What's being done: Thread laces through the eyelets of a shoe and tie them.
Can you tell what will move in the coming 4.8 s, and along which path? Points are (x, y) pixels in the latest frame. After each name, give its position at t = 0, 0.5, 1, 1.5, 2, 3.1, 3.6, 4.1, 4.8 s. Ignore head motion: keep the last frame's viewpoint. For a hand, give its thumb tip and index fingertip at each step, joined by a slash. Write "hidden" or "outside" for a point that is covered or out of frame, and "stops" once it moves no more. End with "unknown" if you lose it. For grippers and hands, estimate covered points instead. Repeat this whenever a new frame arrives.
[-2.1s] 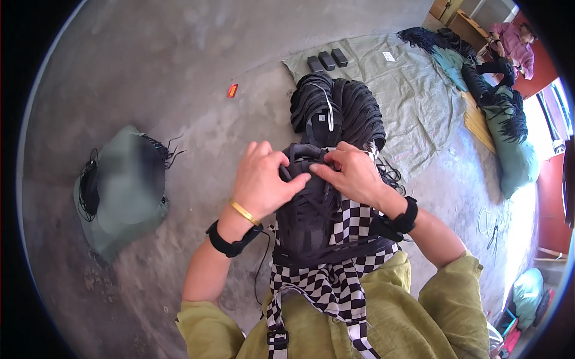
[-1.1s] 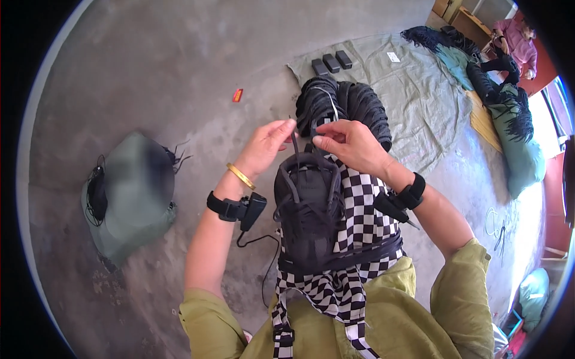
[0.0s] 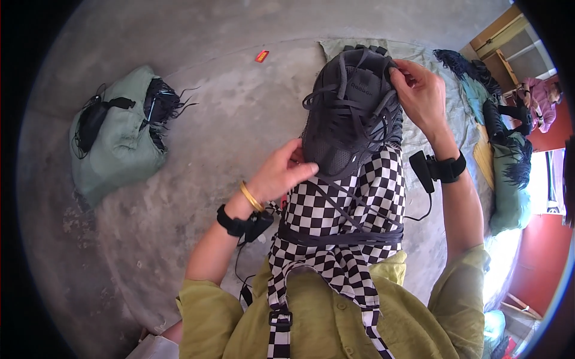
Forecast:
black laced shoe upper: (349, 112) (359, 88) (317, 41) (407, 12) (403, 93) (396, 72) (425, 146) (419, 152) (425, 154)
black laced shoe upper: hidden (294, 122) (276, 110) (258, 99) (260, 115) (376, 83) (435, 137) (421, 145) (429, 151)
left hand: (313, 165)/(317, 152) (288, 254)/(284, 250) (281, 124)/(265, 94) (248, 123)/(280, 121) (245, 107)/(259, 90) (368, 72)/(366, 64) (334, 156)/(336, 145) (325, 159)/(329, 146) (330, 162)/(336, 147)
right hand: (394, 71)/(395, 62) (415, 52)/(414, 49) (403, 4)/(392, 3) (414, 28)/(405, 6) (444, 75)/(431, 67) (376, 147)/(400, 97) (429, 156)/(425, 154) (411, 161)/(413, 159) (401, 147)/(406, 141)

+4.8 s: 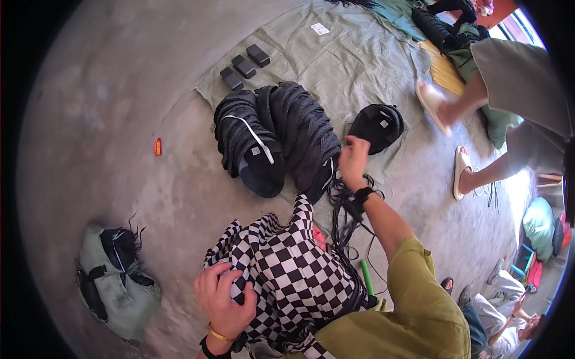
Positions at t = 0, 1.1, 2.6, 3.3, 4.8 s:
black shoe upper with white tab: (263, 172) (265, 175) (208, 308) (232, 315) (232, 307)
left hand: (245, 287)/(238, 276) (240, 294)/(232, 285) (208, 308)/(201, 286) (243, 316)/(223, 290) (269, 357)/(272, 352)
right hand: (346, 150)/(348, 140) (252, 154)/(266, 155) (194, 247)/(204, 237) (232, 276)/(211, 245) (324, 345)/(321, 334)

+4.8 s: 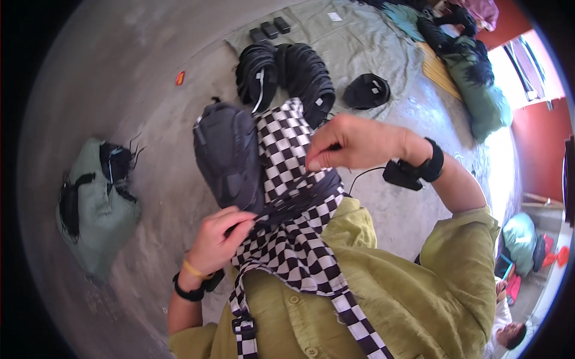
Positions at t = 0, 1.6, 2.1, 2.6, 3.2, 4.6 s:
flat black shoelace: (283, 193) (309, 99) (202, 185) (293, 166) (254, 157) (248, 175)
left hand: (248, 223)/(252, 217) (102, 226)/(100, 209) (248, 191)/(248, 188) (302, 235)/(307, 218) (255, 186)/(201, 148) (264, 197)/(204, 155)

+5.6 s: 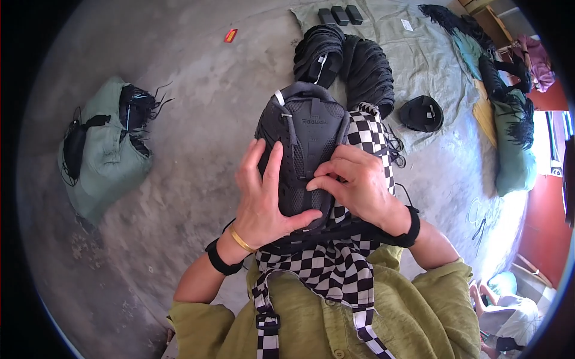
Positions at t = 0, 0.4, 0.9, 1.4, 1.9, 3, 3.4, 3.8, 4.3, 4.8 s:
flat black shoelace: (305, 180) (309, 179) (296, 171) (301, 172) (340, 166) (308, 167) (312, 165) (317, 166) (321, 171) (321, 176)
left hand: (315, 209)/(281, 148) (297, 179)/(296, 172) (112, 183)/(118, 176) (102, 212)/(103, 202) (86, 230)/(88, 223) (280, 167)/(276, 167) (284, 172)/(279, 172) (281, 176)/(285, 168) (293, 184)/(303, 167) (300, 193)/(312, 189)
right hand: (315, 183)/(324, 172) (322, 178)/(326, 172) (364, 163)/(354, 148) (504, 151)/(508, 137) (538, 196)/(540, 190) (350, 157)/(352, 153) (354, 162)/(357, 156) (353, 156)/(356, 150) (335, 176)/(336, 176) (330, 180)/(333, 183)

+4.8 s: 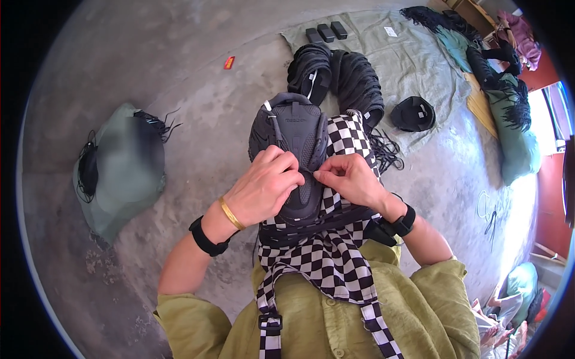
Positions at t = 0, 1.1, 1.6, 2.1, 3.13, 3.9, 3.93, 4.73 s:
flat black shoelace: (308, 171) (294, 171) (291, 167) (290, 171) (303, 167) stops
left hand: (290, 188)/(299, 182) (269, 177)/(270, 164) (266, 182)/(270, 164) (271, 179)/(270, 165) (291, 164)/(289, 154) (300, 170)/(302, 164) stops
right hand: (317, 175)/(321, 179) (318, 179)/(320, 165) (291, 162)/(284, 157) (290, 168)/(283, 164) (318, 176)/(317, 160) (316, 186)/(318, 164) (315, 186)/(319, 165) (316, 180)/(316, 163)

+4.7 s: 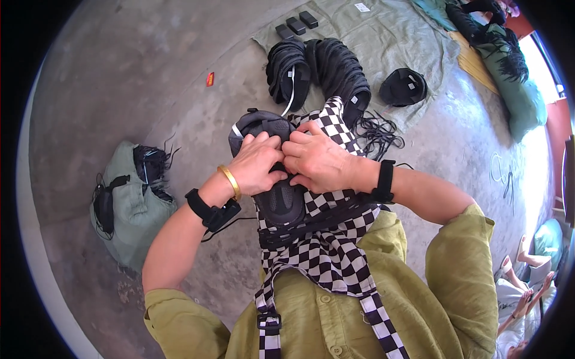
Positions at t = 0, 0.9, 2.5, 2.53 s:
flat black shoelace: (286, 173) (284, 177) (268, 166) (268, 166)
left hand: (282, 178)/(280, 171) (283, 175)/(286, 170) (261, 168)/(261, 162) (260, 168)/(261, 162)
right hand: (298, 185)/(294, 169) (296, 180)/(294, 170) (271, 171)/(272, 162) (271, 171)/(272, 162)

